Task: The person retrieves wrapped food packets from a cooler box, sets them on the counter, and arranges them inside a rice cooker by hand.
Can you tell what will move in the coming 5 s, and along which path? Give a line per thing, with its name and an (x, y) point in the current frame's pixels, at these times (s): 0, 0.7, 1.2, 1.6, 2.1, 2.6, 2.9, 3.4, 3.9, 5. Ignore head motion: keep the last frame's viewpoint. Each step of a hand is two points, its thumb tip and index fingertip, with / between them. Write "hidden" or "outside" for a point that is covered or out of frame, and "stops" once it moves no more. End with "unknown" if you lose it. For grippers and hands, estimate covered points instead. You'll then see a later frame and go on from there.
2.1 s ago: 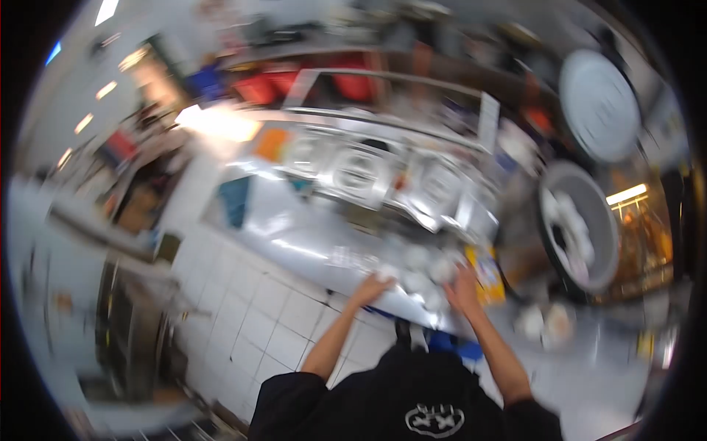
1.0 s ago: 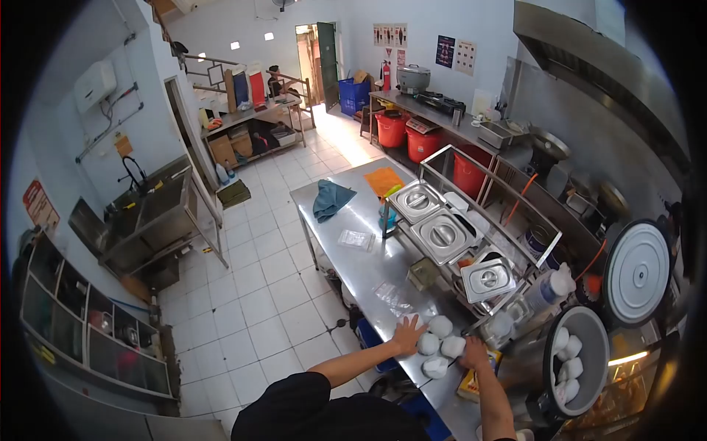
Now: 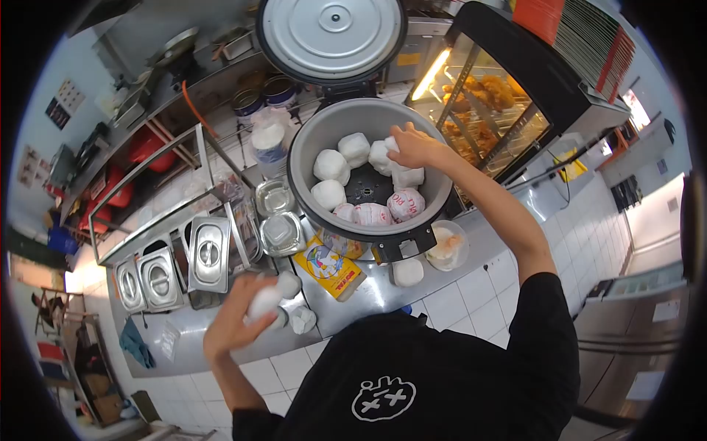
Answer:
white wrapped food packet: (264, 302) (338, 167) (326, 185) (326, 185) (326, 185) (326, 185) (326, 185) (326, 185) (326, 185) hidden
white wrapped food packet: (394, 147) (406, 164) (411, 162) (411, 162) (411, 162) (411, 162) (411, 162) (411, 162) (411, 162) hidden
white wrapped food packet: (288, 284) (288, 284) (288, 284) (288, 284) (290, 283) (361, 186) (389, 136) (398, 139) (377, 157) hidden
left hand: (276, 316)/(273, 283) (335, 190)/(330, 172) (267, 293)/(267, 294) (285, 317)/(272, 304) (299, 291)/(295, 272) (381, 205)/(385, 173) (383, 147)/(399, 129) (387, 160)/(397, 139) (363, 361)/(361, 373) (247, 342)/(248, 347)
right hand: (393, 157)/(396, 138) (402, 166)/(405, 151) (404, 203)/(397, 189) outside outside/(545, 439) (543, 392)/(538, 376) (444, 303)/(458, 304) (431, 311)/(438, 316) (380, 333)/(387, 330) (301, 393)/(301, 390)

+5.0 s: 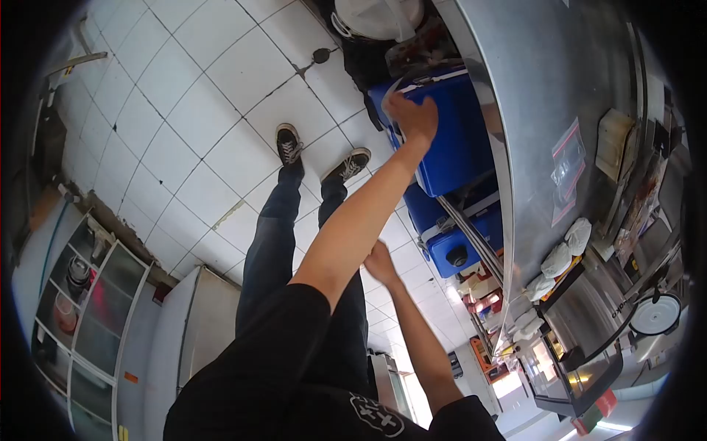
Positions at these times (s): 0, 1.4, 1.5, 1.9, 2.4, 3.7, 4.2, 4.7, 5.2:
blue and white cooler lid: (447, 132) (522, 181) (521, 176) (513, 182) stops
bunch of white wrapped food packets: hidden hidden hidden hidden (465, 107) (464, 97) stops
left hand: (428, 102)/(398, 91) (499, 203)/(490, 216) (491, 190)/(486, 206) (355, 185)/(356, 176) (312, 233)/(309, 228) (314, 232)/(310, 230) (313, 233)/(309, 232) stops
right hand: (358, 245)/(356, 236) (461, 112)/(454, 113) (453, 112)/(456, 113) (463, 119)/(461, 117) (466, 109)/(463, 105) (477, 93)/(468, 85) (434, 93)/(469, 77) (463, 86)/(462, 80) (473, 91)/(459, 80)

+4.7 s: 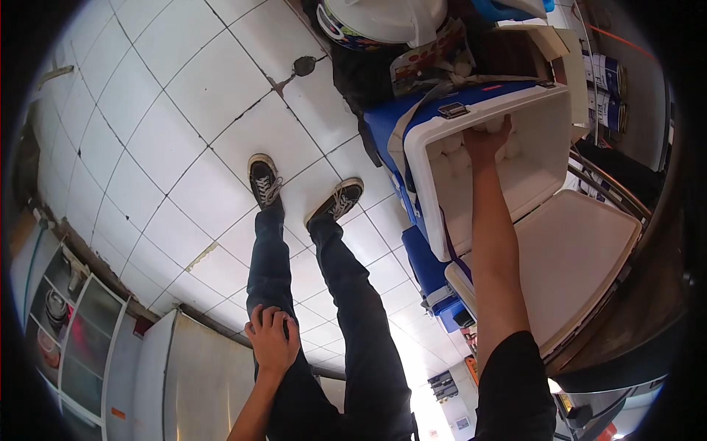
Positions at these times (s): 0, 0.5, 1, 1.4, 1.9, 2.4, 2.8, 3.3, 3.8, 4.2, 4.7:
bunch of white wrapped food packets: (488, 125) (488, 127) (461, 277) outside hidden (612, 398) (609, 369) (603, 371) (601, 369) stops
left hand: (289, 322)/(285, 318) (285, 321)/(282, 318) (268, 332)/(269, 327) (137, 358)/(142, 342) unknown
right hand: (499, 116)/(491, 104) (509, 123)/(488, 105) (508, 188)/(499, 162) outside unknown

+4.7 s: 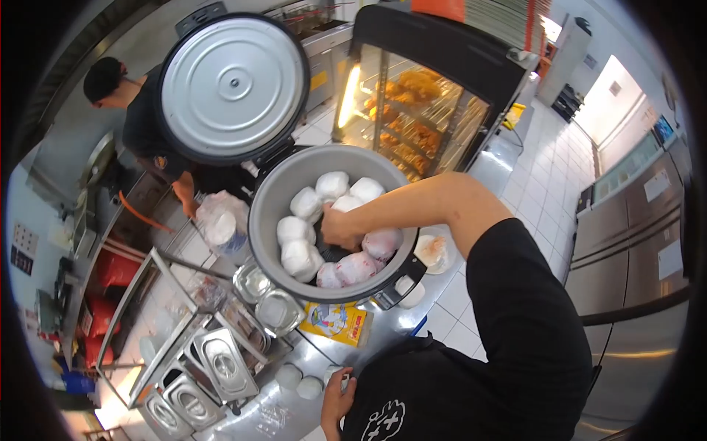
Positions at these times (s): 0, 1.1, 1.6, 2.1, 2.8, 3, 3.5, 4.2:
blue and white cooler lid: (326, 399) (326, 399) (326, 399) (326, 399) (326, 399) (326, 399) (319, 391) (322, 362)
bunch of white wrapped food packets: (348, 209) (349, 212) (348, 213) (354, 237) hidden hidden hidden hidden
left hand: (354, 380)/(350, 369) (349, 386)/(345, 377) (348, 392)/(343, 383) outside/(397, 437) outside outside (305, 419)/(301, 419) (317, 428)/(321, 424)
right hand: (357, 245)/(343, 235) (350, 239)/(343, 233) (352, 241)/(342, 236) (349, 235)/(330, 226) (396, 421)/(391, 420) (382, 431)/(378, 430) (372, 439)/(371, 438) (289, 412)/(287, 409)

